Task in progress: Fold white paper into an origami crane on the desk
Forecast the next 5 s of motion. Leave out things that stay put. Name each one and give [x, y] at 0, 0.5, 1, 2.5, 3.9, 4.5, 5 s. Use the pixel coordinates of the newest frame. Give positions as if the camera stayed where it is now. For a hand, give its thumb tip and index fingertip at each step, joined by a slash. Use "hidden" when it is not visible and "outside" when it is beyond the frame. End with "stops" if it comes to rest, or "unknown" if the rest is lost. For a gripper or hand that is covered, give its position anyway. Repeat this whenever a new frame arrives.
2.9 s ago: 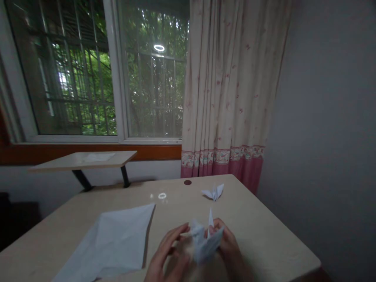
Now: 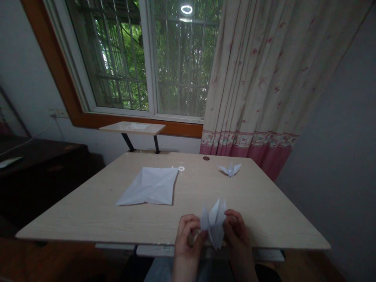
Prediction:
white origami paper (crane / creased sheet): [214, 223] [214, 225] [202, 227] [213, 248] [214, 255] [216, 262] [213, 233]
left hand: [206, 229]/[204, 232] [210, 242]/[214, 252] [197, 227]/[200, 231] [200, 248]/[205, 249] [207, 246]/[205, 231] [202, 236]/[199, 236] [191, 215]/[184, 218]
right hand: [225, 220]/[224, 216] [226, 222]/[222, 220] [208, 237]/[205, 233] [220, 252]/[215, 247] [221, 241]/[216, 218] [238, 222]/[213, 233] [235, 265]/[222, 261]

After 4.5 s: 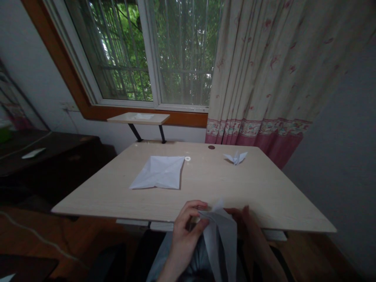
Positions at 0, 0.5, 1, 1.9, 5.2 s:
white origami paper (crane / creased sheet): [221, 237] [217, 214] [212, 208] [188, 188] [158, 169]
white origami paper (crane / creased sheet): [236, 159] [236, 159] [236, 159] [236, 159] [214, 206]
left hand: [207, 216]/[205, 216] [197, 197]/[191, 200] [201, 204]/[196, 193] [170, 184]/[168, 189] [207, 204]/[204, 197]
right hand: [242, 205]/[218, 214] [238, 240]/[226, 237] [235, 215]/[227, 209] [203, 176]/[203, 188] [220, 209]/[218, 206]

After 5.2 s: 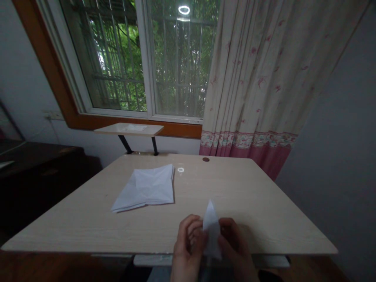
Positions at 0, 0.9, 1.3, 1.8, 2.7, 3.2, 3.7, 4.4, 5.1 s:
white origami paper (crane / creased sheet): [211, 231] [218, 232] [200, 227] [200, 232] [216, 240] [218, 257] outside [220, 269] [215, 246]
left hand: [204, 228]/[200, 219] [213, 247]/[223, 248] [195, 228]/[197, 234] [194, 239]/[196, 233] [210, 250]/[207, 224] [211, 269]/[211, 269] outside [209, 267]/[212, 267] [206, 256]/[207, 233]
right hand: [218, 234]/[215, 229] [231, 221]/[236, 221] [221, 226]/[224, 215] [213, 246]/[205, 235] [224, 232]/[220, 237] [222, 257]/[218, 248] unknown

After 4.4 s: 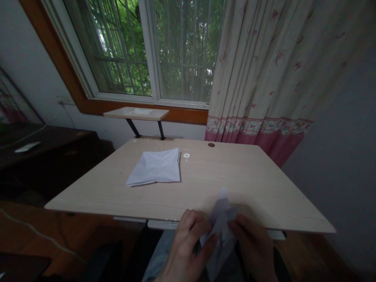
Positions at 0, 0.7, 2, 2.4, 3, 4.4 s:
white origami paper (crane / creased sheet): [221, 233] [218, 216] [216, 244] [197, 228] [210, 220] [205, 200]
left hand: [211, 233]/[214, 233] [208, 225]/[210, 207] [210, 218]/[203, 221] [197, 215]/[200, 216] [205, 220]/[195, 196] [187, 186]/[189, 187]
right hand: [229, 222]/[224, 223] [230, 216]/[225, 216] [219, 211]/[213, 220] [226, 222]/[221, 204] [217, 218]/[213, 211] [243, 184]/[236, 188]

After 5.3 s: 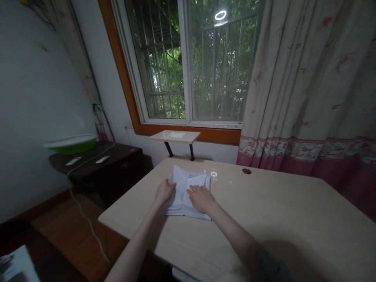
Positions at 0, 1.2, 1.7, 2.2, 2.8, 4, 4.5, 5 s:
white origami paper (crane / creased sheet): [184, 193] [188, 184] [185, 182] [185, 182] [185, 182] [185, 182] [185, 182] [188, 184]
left hand: [175, 183]/[173, 184] [182, 169]/[180, 163] unknown
right hand: [191, 198]/[186, 192] [220, 198]/[218, 186] [270, 246]/[259, 223] [267, 257]/[259, 237] [250, 254]/[252, 233] [249, 253]/[251, 232] [237, 228]/[232, 217] [211, 182]/[208, 183]

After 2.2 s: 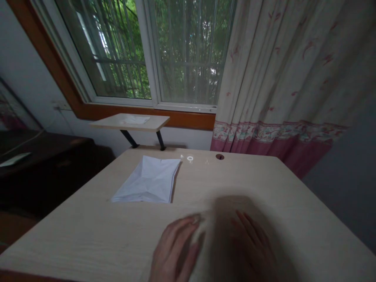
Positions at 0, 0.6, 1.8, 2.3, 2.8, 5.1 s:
white origami paper (crane / creased sheet): [150, 180] [150, 180] [150, 180] [150, 180] [156, 180] [188, 184]
left hand: [190, 249]/[196, 228] [203, 238]/[201, 212] [202, 237]/[201, 212] [180, 209]/[188, 201] [151, 172]/[156, 169] [163, 181]/[164, 175]
right hand: [237, 238]/[231, 220] [222, 238]/[224, 216] [222, 237]/[223, 215] [211, 218]/[206, 207] [184, 175]/[181, 175] [199, 182]/[198, 181]

